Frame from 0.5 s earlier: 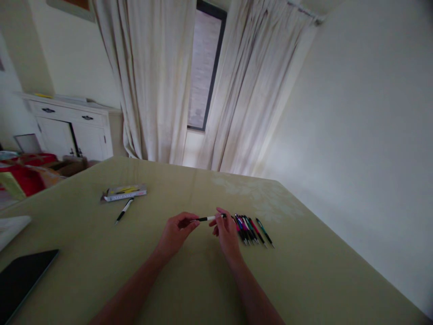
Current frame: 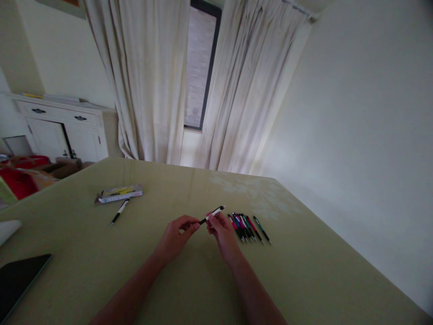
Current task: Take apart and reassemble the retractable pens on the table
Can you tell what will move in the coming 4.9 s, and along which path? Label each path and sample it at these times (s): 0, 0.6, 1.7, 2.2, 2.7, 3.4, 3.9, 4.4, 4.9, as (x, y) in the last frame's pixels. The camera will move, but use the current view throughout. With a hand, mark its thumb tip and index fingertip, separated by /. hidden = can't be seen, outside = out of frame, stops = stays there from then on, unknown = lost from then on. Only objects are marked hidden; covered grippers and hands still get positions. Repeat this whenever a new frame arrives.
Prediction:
white and black retractable pen: (210, 216) (234, 218) (236, 226) stops
retractable pen with white upper barrel: (121, 210) (143, 207) (207, 222) stops
black lower pen barrel: (115, 218) hidden (198, 225) (199, 225) (195, 225) (195, 228) (196, 227) (191, 229) (191, 225)
left hand: (198, 223)/(199, 223) (136, 214)/(139, 213) (197, 227)/(198, 231) (198, 224)/(197, 232) (198, 224)/(195, 232) (198, 225)/(197, 231) (195, 223)/(195, 236) (197, 227)/(198, 232) (198, 226)/(199, 229)
right hand: (210, 215)/(208, 218) (235, 218)/(234, 218) (210, 215)/(205, 221) stops

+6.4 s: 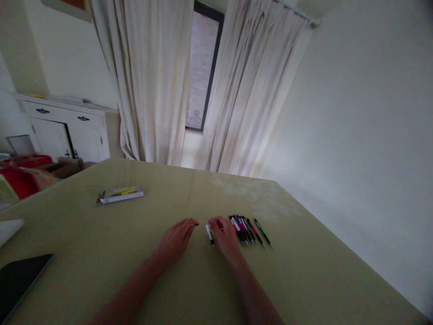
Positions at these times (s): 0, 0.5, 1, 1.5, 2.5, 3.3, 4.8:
black lower pen barrel: (191, 226) (191, 226) (181, 226) hidden hidden hidden hidden
thin ink refill: (198, 224) (204, 222) (204, 224) (200, 231) (201, 232) (180, 238) (182, 234)
left hand: (194, 226)/(199, 226) (195, 224)/(195, 230) (186, 223)/(186, 226) (186, 230)/(184, 233) (192, 233)/(190, 239) (175, 224)/(175, 229) (175, 217)/(180, 210)
right hand: (210, 220)/(209, 226) (215, 216)/(215, 222) (211, 220)/(212, 226) (202, 238)/(205, 240) (203, 240)/(205, 244) (193, 250)/(192, 252) (195, 236)/(195, 236)

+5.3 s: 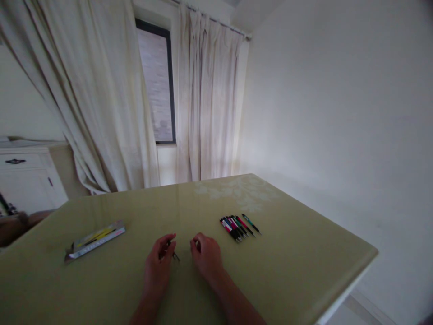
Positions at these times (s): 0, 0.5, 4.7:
left hand: (175, 241)/(172, 236) (181, 244)/(181, 243) (187, 271)/(189, 264)
right hand: (193, 241)/(192, 244) (184, 252)/(185, 251) (203, 226)/(202, 228)

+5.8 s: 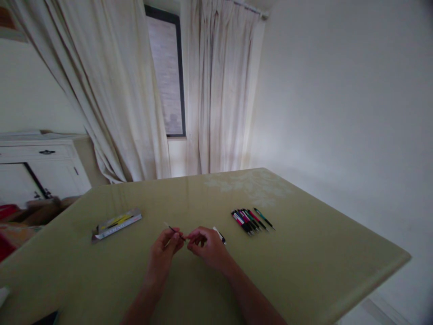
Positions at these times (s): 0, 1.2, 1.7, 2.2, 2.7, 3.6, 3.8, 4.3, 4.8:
retractable pen with white upper barrel: (219, 235) (219, 235) (219, 235) (219, 235) hidden hidden hidden (219, 233) (213, 225)
black lower pen barrel: hidden hidden hidden (207, 239) (204, 241) (194, 242) (194, 241) (193, 237) (190, 238)
thin ink refill: (176, 232) (174, 233) (182, 235) (213, 209) (215, 209) (204, 223) (201, 228) (196, 229) (198, 231)
left hand: (180, 232)/(178, 231) (177, 232)/(175, 232) (188, 237)/(186, 239) (199, 249)/(206, 234) (200, 243)/(206, 242) (200, 237)/(201, 235) (199, 238)/(200, 236) (197, 236)/(197, 229) (194, 235)/(198, 231)
right hand: (190, 245)/(188, 241) (190, 243)/(190, 241) (190, 243)/(190, 240) (209, 218)/(209, 216) (210, 219)/(211, 217) (200, 231)/(203, 230) (198, 236)/(200, 235) (218, 223)/(220, 223) (208, 223)/(210, 224)

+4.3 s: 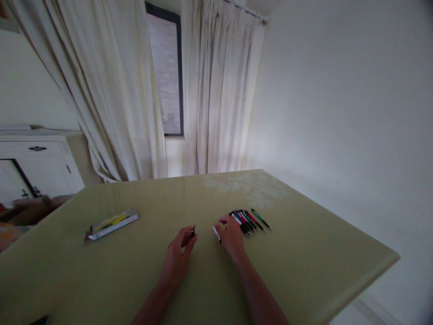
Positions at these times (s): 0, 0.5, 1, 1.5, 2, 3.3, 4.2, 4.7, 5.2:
retractable pen with white upper barrel: (217, 234) (211, 226) (210, 227) (206, 235) (204, 236) (205, 231) stops
left hand: (195, 236)/(194, 230) (191, 235)/(196, 232) (191, 236)/(196, 233) (196, 239)/(198, 239) (197, 241)/(198, 236) (189, 232)/(187, 231) (189, 231)/(187, 231) (191, 233)/(189, 233) (189, 232)/(191, 234)
right hand: (216, 224)/(218, 223) (206, 224)/(208, 224) (204, 228)/(204, 227) (201, 238)/(200, 237) (198, 239)/(199, 237) (201, 230)/(200, 232) stops

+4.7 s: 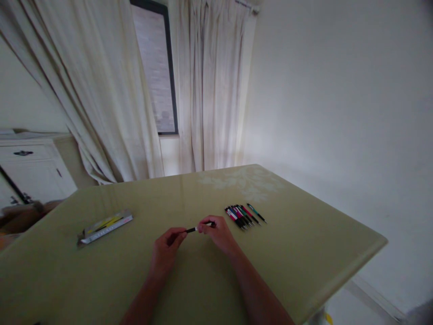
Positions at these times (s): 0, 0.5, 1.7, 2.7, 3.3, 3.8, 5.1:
retractable pen with white upper barrel: (201, 227) (200, 226) (200, 225) (209, 212) (225, 214) stops
black lower pen barrel: (190, 230) (189, 229) (190, 229) (206, 227) hidden hidden hidden
bunch of colored pens: (244, 216) (244, 216) (244, 216) (244, 216) (244, 216) (241, 213) (225, 212)
left hand: (186, 230)/(185, 231) (185, 229)/(187, 231) (186, 231)/(187, 231) (192, 234)/(194, 236) (194, 235)/(196, 237) (196, 237)/(198, 239) (198, 238)/(200, 242)
right hand: (197, 226)/(197, 227) (197, 226)/(197, 226) (197, 225)/(199, 225) (207, 212)/(204, 215) (227, 219)/(226, 216) (231, 217)/(232, 214) (227, 223)/(226, 213)

